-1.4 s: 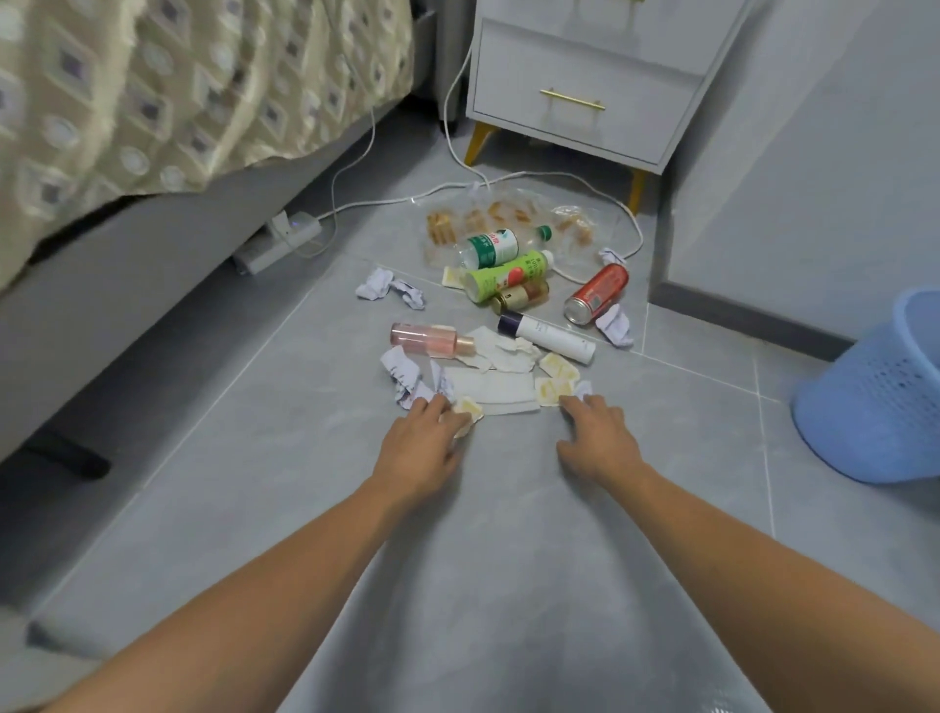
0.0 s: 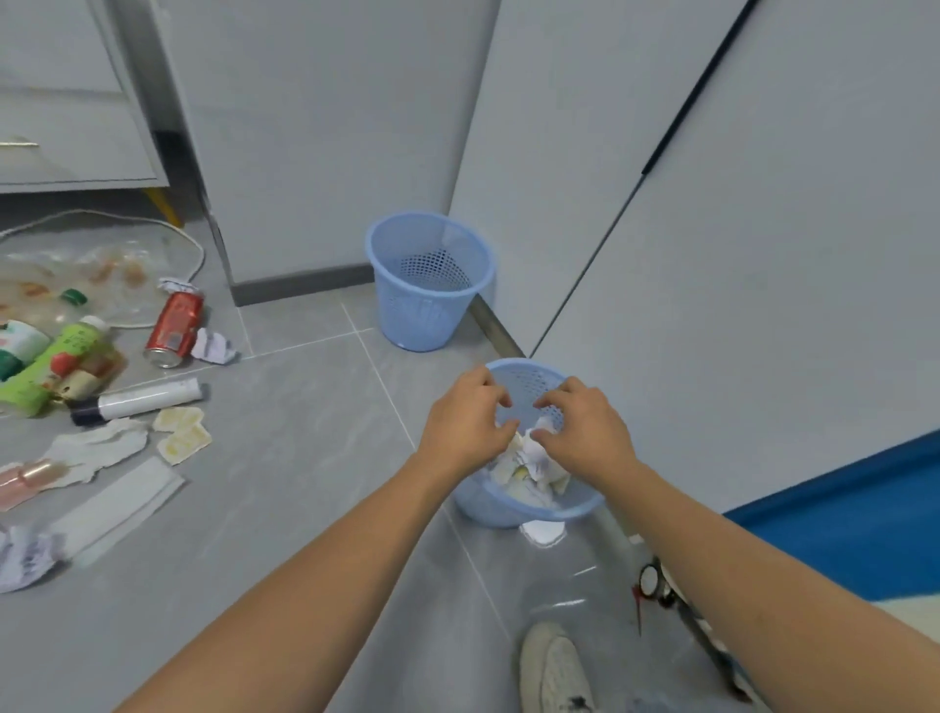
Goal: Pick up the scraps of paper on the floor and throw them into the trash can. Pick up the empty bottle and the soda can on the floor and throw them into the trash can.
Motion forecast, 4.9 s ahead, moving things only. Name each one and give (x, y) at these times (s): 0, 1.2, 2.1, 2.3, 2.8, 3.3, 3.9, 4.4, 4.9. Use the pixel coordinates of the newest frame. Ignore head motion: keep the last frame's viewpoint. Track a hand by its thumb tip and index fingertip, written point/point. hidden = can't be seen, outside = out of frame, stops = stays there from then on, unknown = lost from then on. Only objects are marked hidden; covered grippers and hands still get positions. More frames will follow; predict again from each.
crumpled printed paper: (23, 556) (14, 541) (322, 421) (461, 396) hidden hidden hidden hidden hidden
long white tissue sheet: (117, 509) (89, 525) (375, 427) (506, 405) (535, 440) stops
white bottle with dark cap: (138, 400) (138, 400) (138, 400) (138, 400) (138, 400) (138, 400) (138, 400) (138, 400) (89, 405)
left hand: (518, 419)/(508, 404) (43, 578)/(39, 552) (323, 451)/(325, 423) (467, 419)/(470, 393) (531, 424)/(523, 397) (219, 402)/(212, 388) outside outside (13, 430)/(18, 415)
right hand: (530, 435)/(536, 409) (116, 558)/(73, 512) (394, 430)/(384, 426) (530, 413)/(519, 407) (539, 405)/(525, 394) (309, 381)/(290, 376) outside outside (55, 368)/(49, 355)

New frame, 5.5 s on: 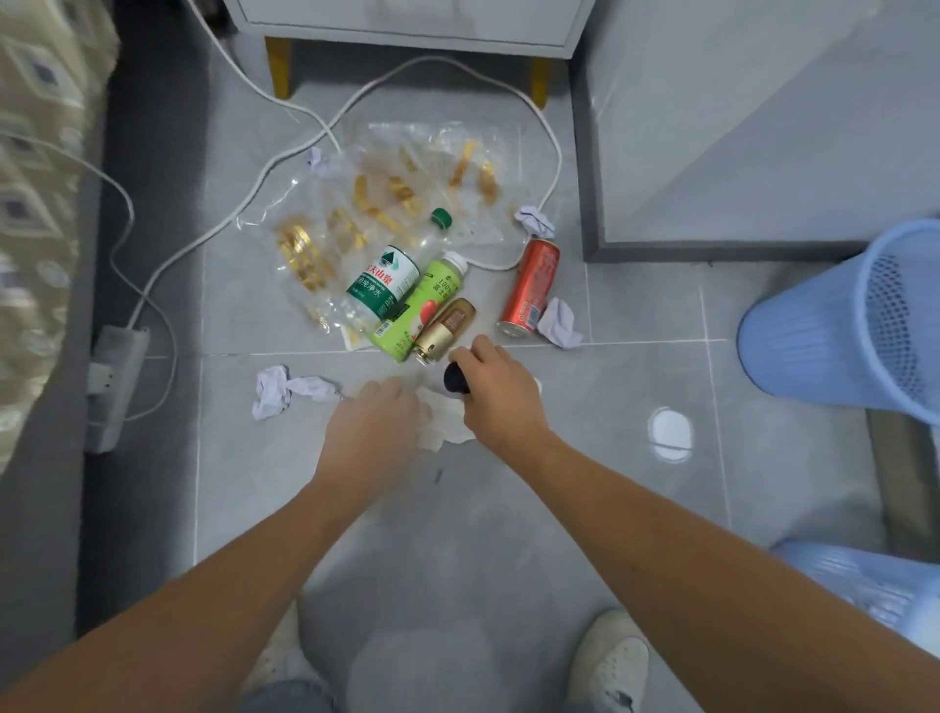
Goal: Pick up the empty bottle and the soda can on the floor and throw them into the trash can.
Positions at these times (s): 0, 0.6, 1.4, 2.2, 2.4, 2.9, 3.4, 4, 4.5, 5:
pink cosmetic bottle: (503, 394) (794, 291) (899, 335) hidden hidden hidden hidden (837, 337) (837, 337) hidden
white bottle with dark cap: (464, 378) (824, 348) (909, 349) (910, 372) stops
green drink bottle with white cap: (420, 307) (420, 307) (420, 307) (420, 307) (420, 307) (452, 275) (460, 287) (776, 226) outside (888, 342)
red soda can: (530, 288) (530, 288) (530, 288) (530, 288) (530, 288) (529, 286) (534, 309) (850, 283) outside (926, 333)
left hand: (408, 440)/(406, 424) (854, 308)/(849, 287) (914, 336)/(924, 338) (844, 336)/(849, 318) (626, 369)/(621, 358) (459, 283)/(445, 257) (462, 296)/(453, 257) (880, 243)/(867, 155) outside (891, 356)/(911, 312)
right hand: (483, 403)/(461, 374) (860, 361)/(912, 318) (931, 352)/(935, 353) (909, 318)/(909, 305) (691, 334)/(694, 326) (522, 264)/(556, 244) (526, 267)/(559, 246) (875, 285)/outside outside (928, 347)/outside

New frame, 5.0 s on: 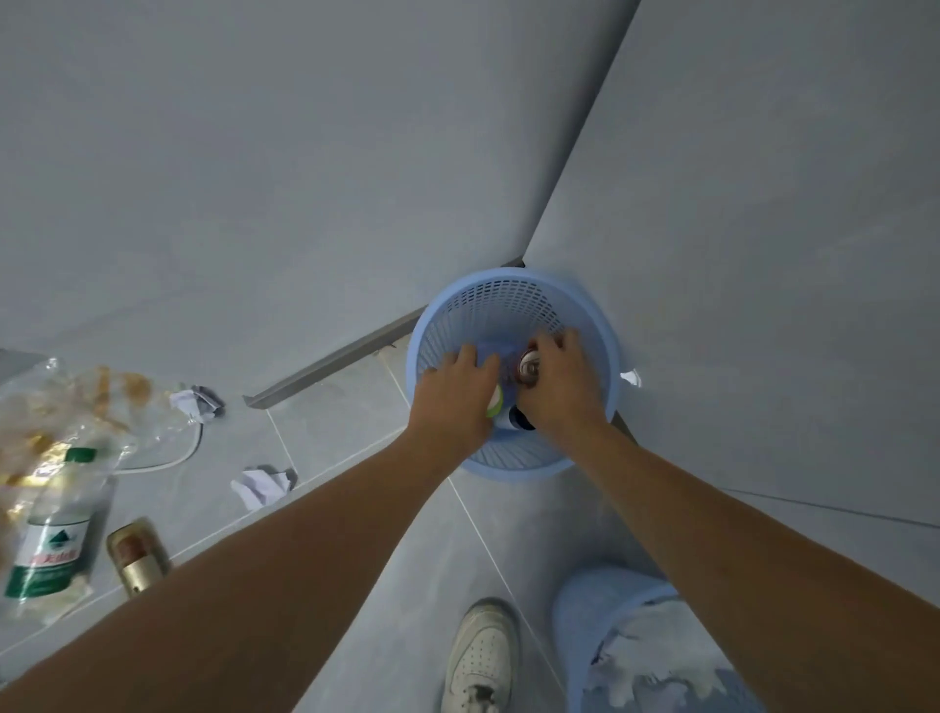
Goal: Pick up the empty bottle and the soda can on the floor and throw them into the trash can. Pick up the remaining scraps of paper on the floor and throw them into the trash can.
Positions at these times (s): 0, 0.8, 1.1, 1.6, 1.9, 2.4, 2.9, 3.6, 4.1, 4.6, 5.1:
green drink bottle with white cap: (493, 397) (483, 413) stops
red soda can: (529, 368) (552, 395) stops
clear water bottle with green cap: (51, 541) (51, 541) (51, 541) (66, 522) (82, 513) (91, 527) (459, 349) (451, 377) (453, 365) stops
small gold bottle: (137, 559) (137, 559) (137, 559) (123, 552) (134, 567) (226, 551) (521, 366) (521, 375) stops
torn white tissue: (176, 642) (176, 642) (176, 642) (176, 642) (176, 642) (176, 642) (176, 642) (176, 642) (176, 642) (189, 641) (182, 660)
yellow-stained paper square: (263, 619) (263, 619) (263, 619) (263, 619) (263, 619) (263, 619) (263, 619) (263, 619) (263, 619) (253, 623) (264, 649)
left hand: (489, 418)/(488, 369) (153, 553)/(151, 493) outside (51, 531)/(18, 512) (74, 534)/(36, 503) (44, 607)/(7, 510) (470, 385)/(462, 322) (435, 408)/(433, 355) (70, 660)/(80, 617) (165, 686)/(173, 631) (139, 697)/(156, 682)
right hand: (525, 387)/(532, 354) (240, 524)/(248, 488) (67, 644)/(84, 607) (107, 580)/(124, 545) (126, 598)/(139, 569) (186, 595)/(198, 556) (511, 376)/(522, 365) (529, 395)/(525, 383) (252, 623)/(253, 594) (231, 660)/(246, 608) (250, 673)/(252, 670)

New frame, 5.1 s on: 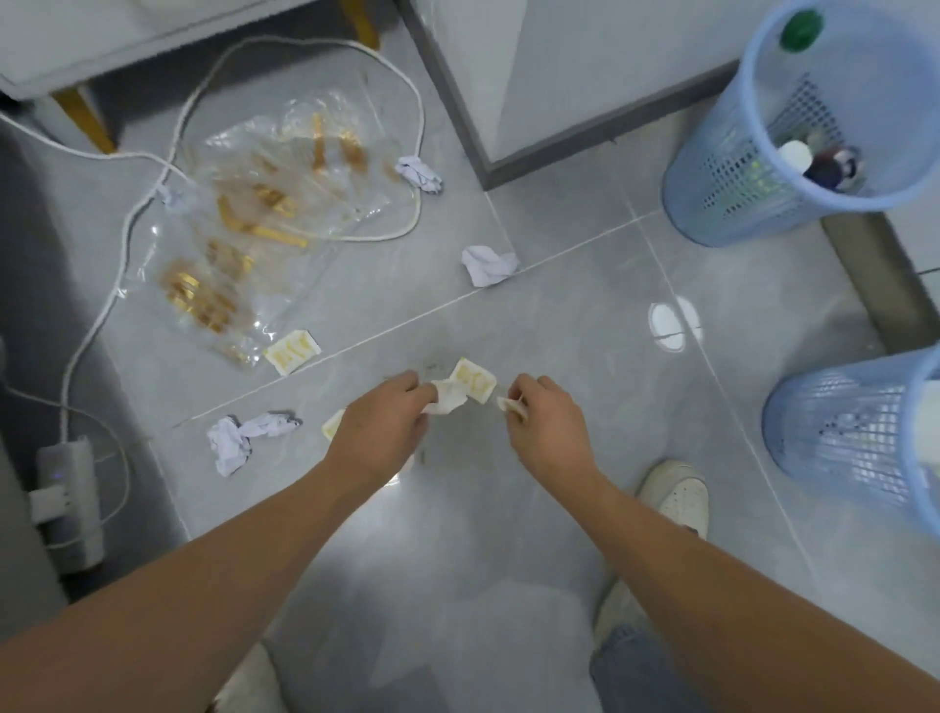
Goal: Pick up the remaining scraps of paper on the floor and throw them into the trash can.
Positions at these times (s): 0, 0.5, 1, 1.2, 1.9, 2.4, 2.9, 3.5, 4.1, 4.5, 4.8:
torn white tissue: (445, 395) outside outside outside hidden hidden hidden hidden hidden hidden hidden
yellow-stained paper square: (511, 404) outside outside hidden hidden hidden hidden hidden hidden hidden hidden
yellow-stained paper square: (473, 379) (473, 379) (473, 379) (473, 379) (464, 378) (566, 387) outside hidden hidden hidden hidden
yellow-stained paper square: (333, 425) (333, 425) (333, 425) (333, 425) (345, 414) (536, 397) outside hidden hidden hidden hidden
twisted crumpled white paper: (245, 437) (245, 437) (245, 437) (245, 437) (245, 437) (245, 437) (245, 437) (245, 437) (256, 419) (306, 429) (352, 416)
crumpled white paper: (489, 265) (489, 265) (489, 265) (489, 265) (489, 265) (489, 265) (489, 265) (489, 265) (486, 257) (461, 295) (477, 332)
left hand: (416, 416)/(428, 407) outside outside (828, 445)/(808, 409) (363, 446)/(367, 415) (531, 408)/(544, 398) outside (723, 361)/(717, 327) (260, 457)/(247, 414) (278, 434)/(278, 429) (315, 410)/(323, 405)
right hand: (514, 414)/(517, 410) outside outside (918, 444)/(917, 415) (473, 402)/(463, 365) (585, 406)/(584, 384) outside (799, 393)/(798, 362) (476, 301)/(470, 258) (455, 308)/(446, 290) (469, 342)/(462, 312)

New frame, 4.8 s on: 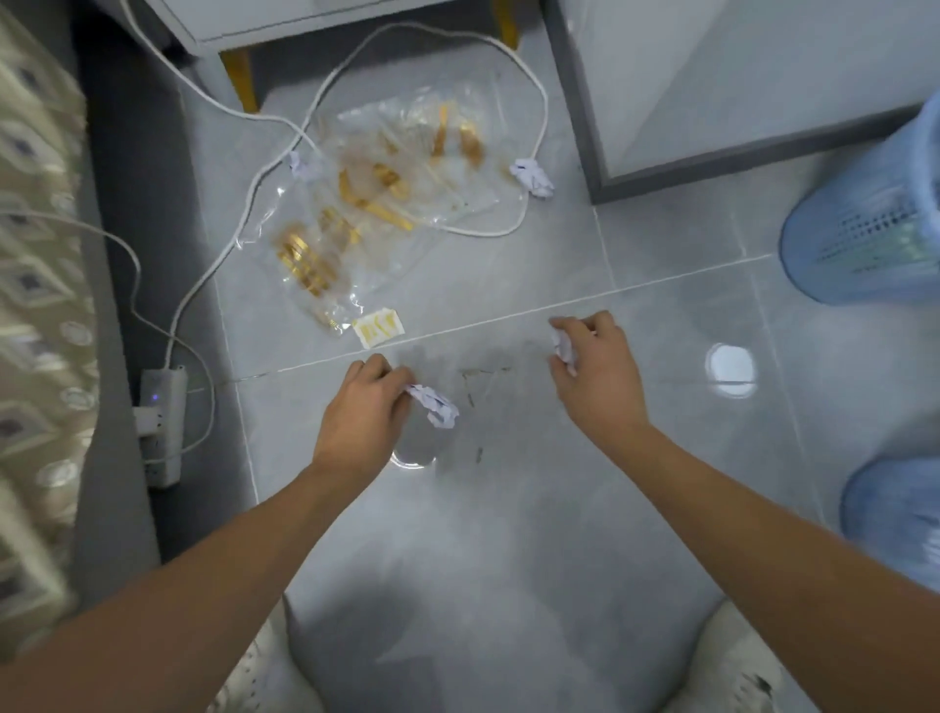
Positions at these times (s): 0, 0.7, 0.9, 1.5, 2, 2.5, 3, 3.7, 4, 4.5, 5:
twisted crumpled white paper: (430, 404) outside outside hidden hidden hidden hidden hidden hidden hidden hidden
crumpled white paper: (564, 347) outside outside hidden hidden hidden hidden hidden hidden hidden hidden
yellow-stained paper square: (378, 326) (378, 326) (378, 326) (378, 326) (378, 326) (390, 319) (395, 346) (577, 315) outside outside hidden
small crumpled printed paper: (532, 178) (532, 178) (532, 178) (532, 178) (532, 178) (530, 166) (538, 210) (710, 343) outside outside hidden
left hand: (401, 392)/(408, 389) outside outside (745, 398)/(723, 371) (303, 368)/(312, 343) (397, 359)/(407, 315) (385, 355)/(389, 340) (579, 312)/(592, 305) outside outside (727, 398)/(727, 370)
right hand: (557, 356)/(556, 325) outside outside (841, 425)/(838, 376) (468, 285)/(471, 252) (532, 212)/(519, 164) (537, 217)/(525, 202) (728, 364)/(736, 286) outside outside (800, 455)/(813, 412)

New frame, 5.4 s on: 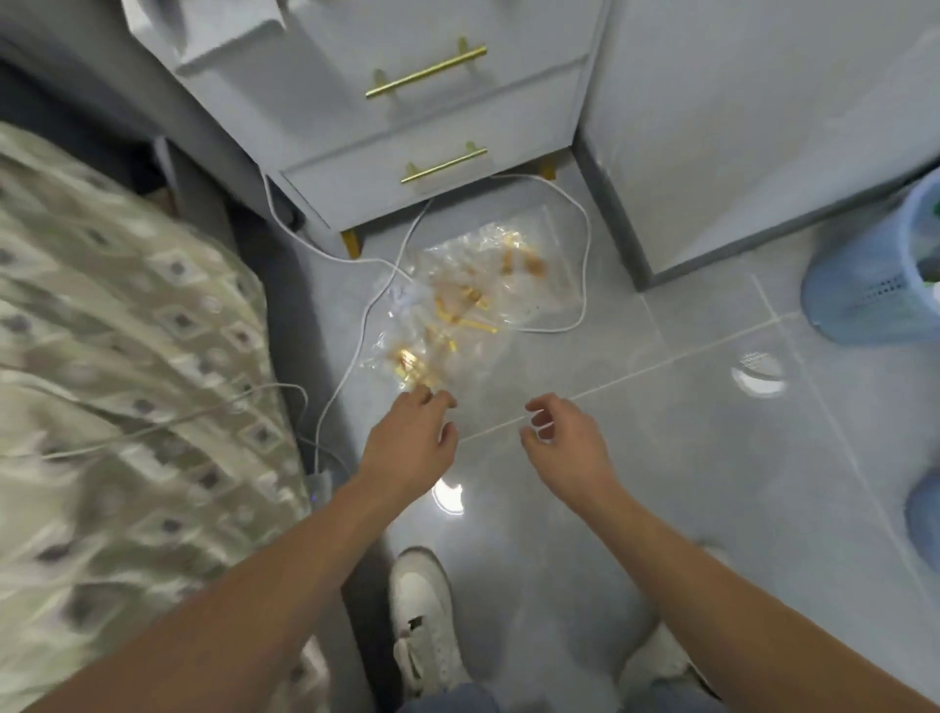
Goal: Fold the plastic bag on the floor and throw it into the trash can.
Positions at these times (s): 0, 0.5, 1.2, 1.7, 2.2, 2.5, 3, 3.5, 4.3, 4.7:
stained clear plastic bag: (436, 335) (440, 340) (488, 359) (596, 387) (660, 439) (656, 466) (660, 374) (647, 419) (755, 419) outside
left hand: (451, 419)/(454, 400) (401, 319)/(390, 305) (428, 340)/(415, 364) (515, 364)/(525, 349) (568, 339)/(610, 349) (640, 367)/(651, 306) (637, 382)/(633, 371) (600, 375)/(635, 358) (793, 436)/(779, 441) outside
right hand: (524, 430)/(526, 412) (485, 371)/(506, 364) (548, 370)/(556, 372) (706, 403)/(712, 394) (818, 382)/(793, 393) (759, 463)/(737, 422) (757, 391)/(737, 385) (789, 403)/(750, 389) (820, 452)/(809, 429) outside

